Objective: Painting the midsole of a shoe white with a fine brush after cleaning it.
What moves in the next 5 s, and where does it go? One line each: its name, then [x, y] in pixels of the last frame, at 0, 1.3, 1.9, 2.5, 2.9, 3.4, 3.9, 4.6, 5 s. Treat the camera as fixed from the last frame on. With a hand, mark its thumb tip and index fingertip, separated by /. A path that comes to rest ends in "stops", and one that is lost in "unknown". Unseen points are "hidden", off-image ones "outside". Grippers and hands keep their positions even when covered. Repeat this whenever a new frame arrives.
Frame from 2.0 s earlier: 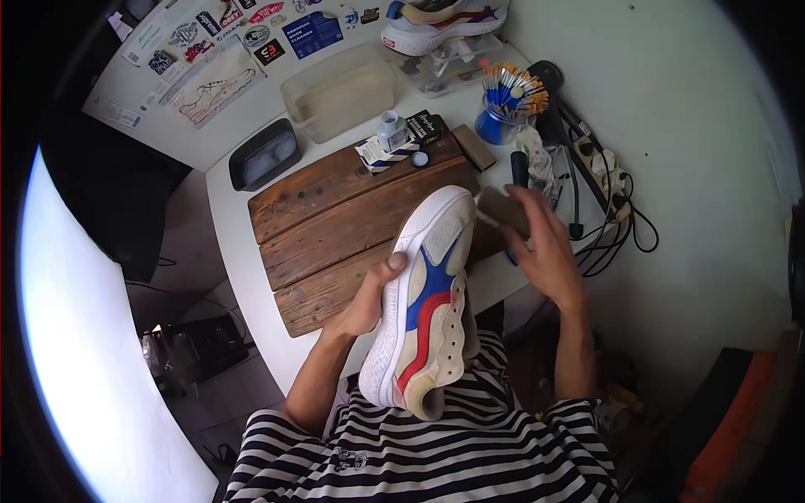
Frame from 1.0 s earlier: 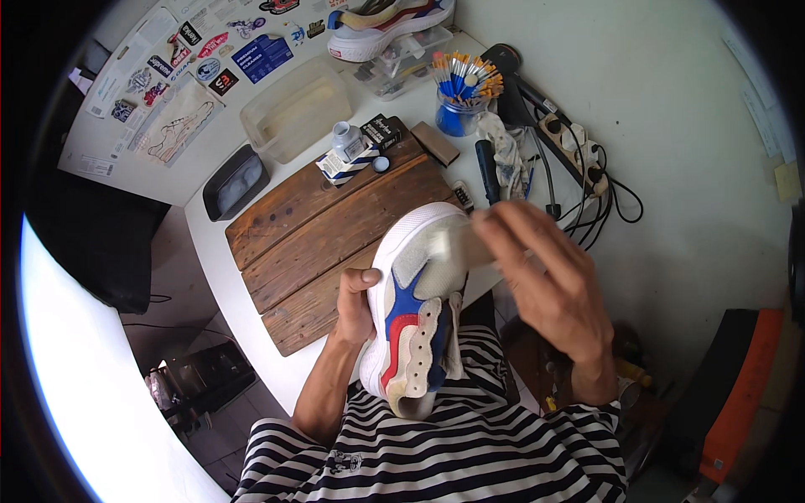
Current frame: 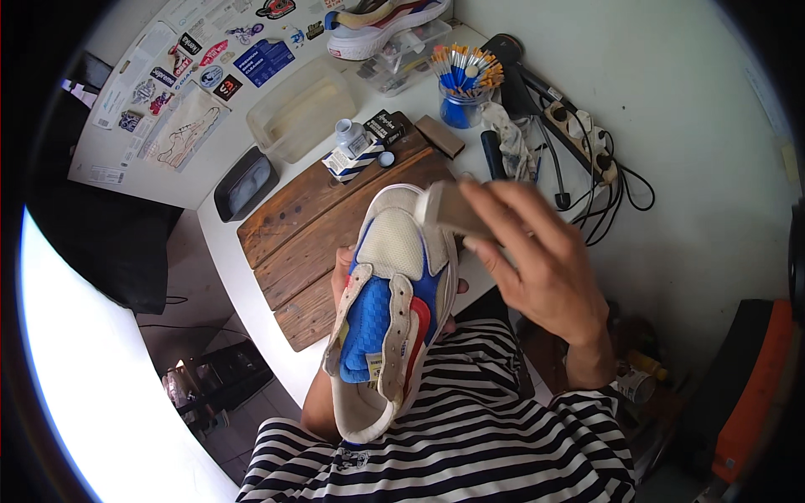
cream sneaker with red and blue stripes: [390, 308] [402, 335] [391, 312] [390, 302] [410, 308] [419, 301] [403, 317] [368, 321] [387, 317]
wooden cleaning brush with white bristles: [453, 211] [487, 213] [476, 224] [444, 285] [439, 245] [393, 417] [455, 211] [535, 135] [391, 351]
left hand: [335, 247]/[421, 232] [377, 280]/[403, 282] [360, 245]/[423, 242] [356, 227]/[414, 233] [385, 233]/[421, 245] [404, 265]/[414, 250] [362, 276]/[387, 278] [337, 285]/[391, 270] [333, 281]/[378, 258]
right hand: [483, 256]/[477, 197] [505, 241]/[497, 193] [476, 289]/[470, 235] [459, 347]/[448, 292] [468, 316]/[460, 258] [438, 399]/[400, 369] [482, 255]/[471, 208] [560, 134]/[565, 119] [429, 338]/[382, 286]

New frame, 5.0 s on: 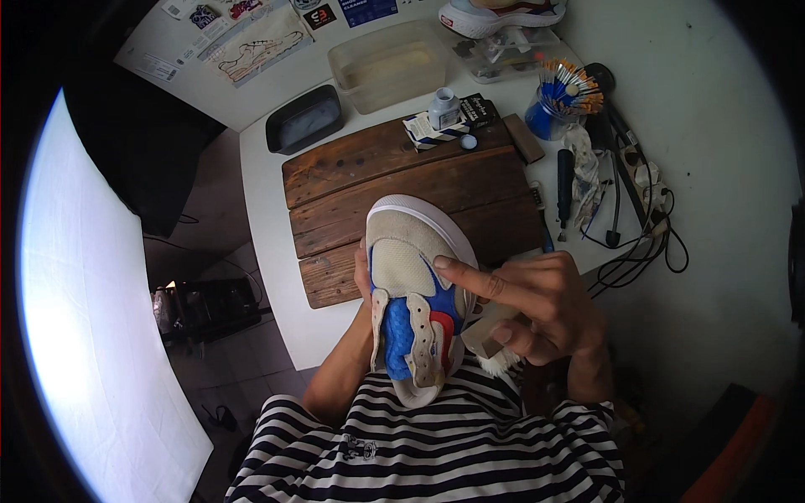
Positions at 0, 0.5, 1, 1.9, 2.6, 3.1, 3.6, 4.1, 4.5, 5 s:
cream sneaker with red and blue stripes: [418, 297] [420, 295] [409, 293] [355, 243] [362, 240] [363, 242] [368, 264] [372, 287] [358, 264] [350, 243]
wooden cleaning brush with white bristles: [491, 342] [580, 297] [617, 130] [624, 139] stops
fine blue paintbrush: [592, 214] [592, 214] [592, 214] [602, 221] [537, 212] [481, 228] [506, 247] [514, 246] [510, 243] [561, 102]
left hand: [374, 244]/[424, 234] [366, 236]/[410, 226] [365, 235]/[419, 225] [417, 170]/[411, 190] [389, 197]/[373, 196] [337, 237]/[310, 242] [315, 296]/[352, 254] [339, 331]/[373, 284] [358, 309]/[375, 279] [377, 237]/[390, 255]
right hand: [499, 334]/[458, 267] [611, 268]/[569, 237] [625, 132]/[635, 127] [613, 210]/[609, 202] [532, 214]/[520, 196] [458, 229]/[461, 205] [470, 260]/[483, 223] [480, 275]/[492, 230] [471, 274]/[489, 222] [576, 122]/[555, 93]

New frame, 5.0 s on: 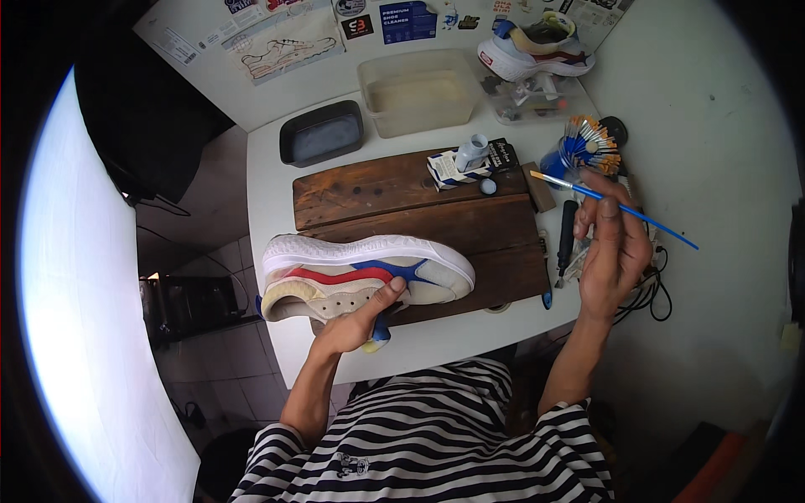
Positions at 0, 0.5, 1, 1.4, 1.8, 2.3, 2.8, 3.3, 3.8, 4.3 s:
fine blue paintbrush: [613, 207] [538, 108] [502, 118] [498, 121] [546, 122] [517, 284] [509, 297] [504, 295] [507, 295] [520, 301]
left hand: [397, 278]/[401, 291] [401, 277]/[404, 289] [404, 282]/[399, 282] [399, 271]/[403, 284] [401, 272]/[402, 288] [411, 304]/[405, 318] [414, 308]/[410, 315] [416, 307]/[408, 315] [416, 304]/[407, 319] [420, 310]/[411, 323]
right hand: [606, 204]/[591, 170] [517, 121]/[517, 112] [490, 128]/[495, 124] [487, 134]/[493, 131] [534, 126]/[532, 122] [516, 279]/[510, 276] [497, 296]/[498, 289] [487, 297]/[490, 288] [492, 299]/[494, 287] [505, 303]/[509, 292]

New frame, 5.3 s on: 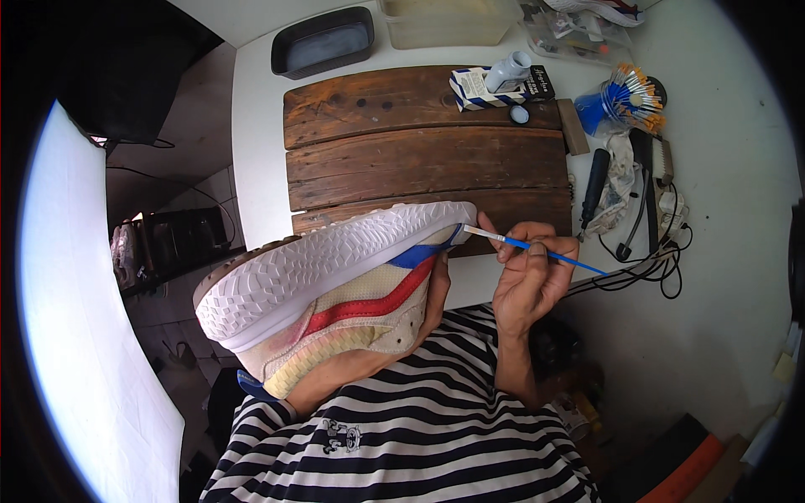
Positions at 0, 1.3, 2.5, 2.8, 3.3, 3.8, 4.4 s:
cream sneaker with red and blue stripes: [340, 292] [345, 289] [345, 290] [344, 289] [341, 288] [341, 288] [350, 249]
fine blue paintbrush: [535, 249] [536, 258] [529, 274] [528, 278] [525, 282] [522, 283] [558, 271]
left hand: [406, 286]/[433, 262] [410, 284]/[438, 261] [407, 281]/[443, 262] [410, 284]/[441, 261] [415, 286]/[439, 258] [418, 287]/[440, 258] [437, 263]/[437, 264]
right hand: [535, 246]/[545, 245] [532, 253]/[542, 254] [528, 272]/[536, 266] [527, 270]/[534, 268] [522, 273]/[530, 272] [523, 275]/[527, 277] [569, 269]/[568, 268]

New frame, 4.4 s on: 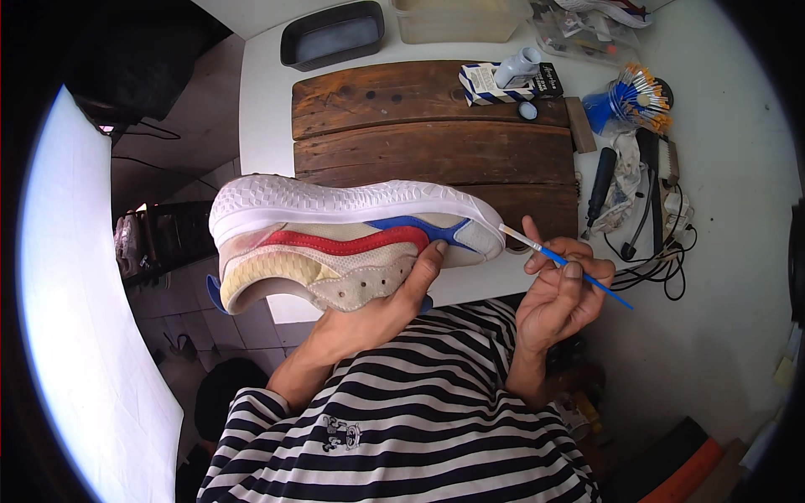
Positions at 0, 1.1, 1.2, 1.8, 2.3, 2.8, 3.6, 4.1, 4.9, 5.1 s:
cream sneaker with red and blue stripes: [352, 243] [407, 193] [406, 194] [383, 186] [387, 196] [396, 233] [396, 238] stops
fine blue paintbrush: [565, 265] [576, 35] [570, 36] [600, 46] [635, 82] [590, 250] [575, 269] [575, 269] [576, 272] [581, 273]
left hand: [442, 257]/[441, 258] [472, 194]/[459, 234] [474, 200]/[462, 231] [473, 189]/[462, 203] [474, 194]/[462, 213] [473, 235]/[463, 263] [478, 244]/[466, 262] [478, 246]/[465, 266] stops
right hand: [576, 264]/[575, 262] [556, 43]/[561, 42] [552, 45]/[557, 46] [573, 46]/[579, 47] [615, 75]/[612, 74] [595, 249]/[598, 241] [556, 260]/[576, 258] [556, 260]/[576, 257] [558, 263]/[577, 260] [562, 264]/[582, 261]

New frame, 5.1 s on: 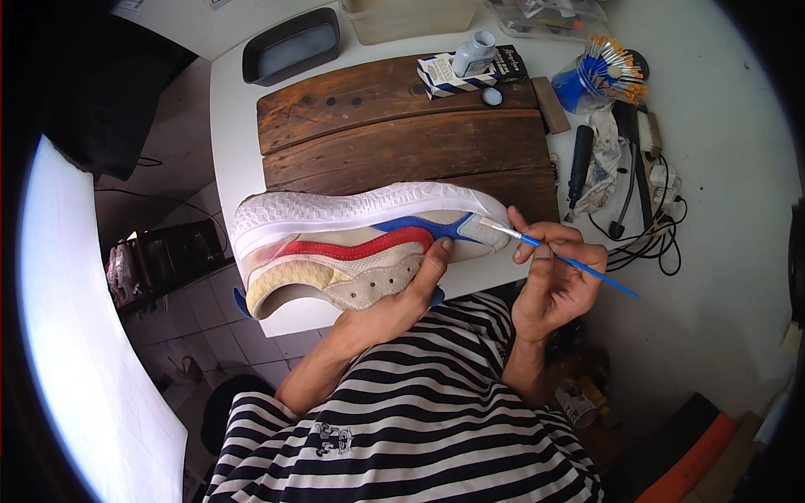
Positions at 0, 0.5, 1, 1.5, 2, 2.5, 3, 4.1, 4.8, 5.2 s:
cream sneaker with red and blue stripes: [365, 245] [366, 246] [365, 240] [356, 220] [355, 220] [355, 219] [356, 219] [357, 220] [361, 208] [361, 206]
fine blue paintbrush: [558, 258] [558, 259] [566, 257] [555, 273] [546, 284] [546, 290] [551, 290] [555, 288] [617, 198] [580, 28]
left hand: [447, 244]/[440, 268] [448, 245]/[442, 274] [444, 246]/[439, 267] [436, 256]/[429, 266] [437, 259]/[427, 270] [440, 261]/[428, 271] [440, 262]/[429, 271] [441, 264]/[430, 271] [425, 241]/[417, 238] [413, 214]/[413, 234]
right hand: [537, 250]/[558, 245] [535, 249]/[556, 245] [549, 251]/[573, 244] [528, 267]/[553, 261] [512, 275]/[536, 269] [511, 278]/[536, 274] [518, 278]/[542, 274] [525, 275]/[547, 271] [613, 195]/[613, 172] [543, 27]/[542, 17]

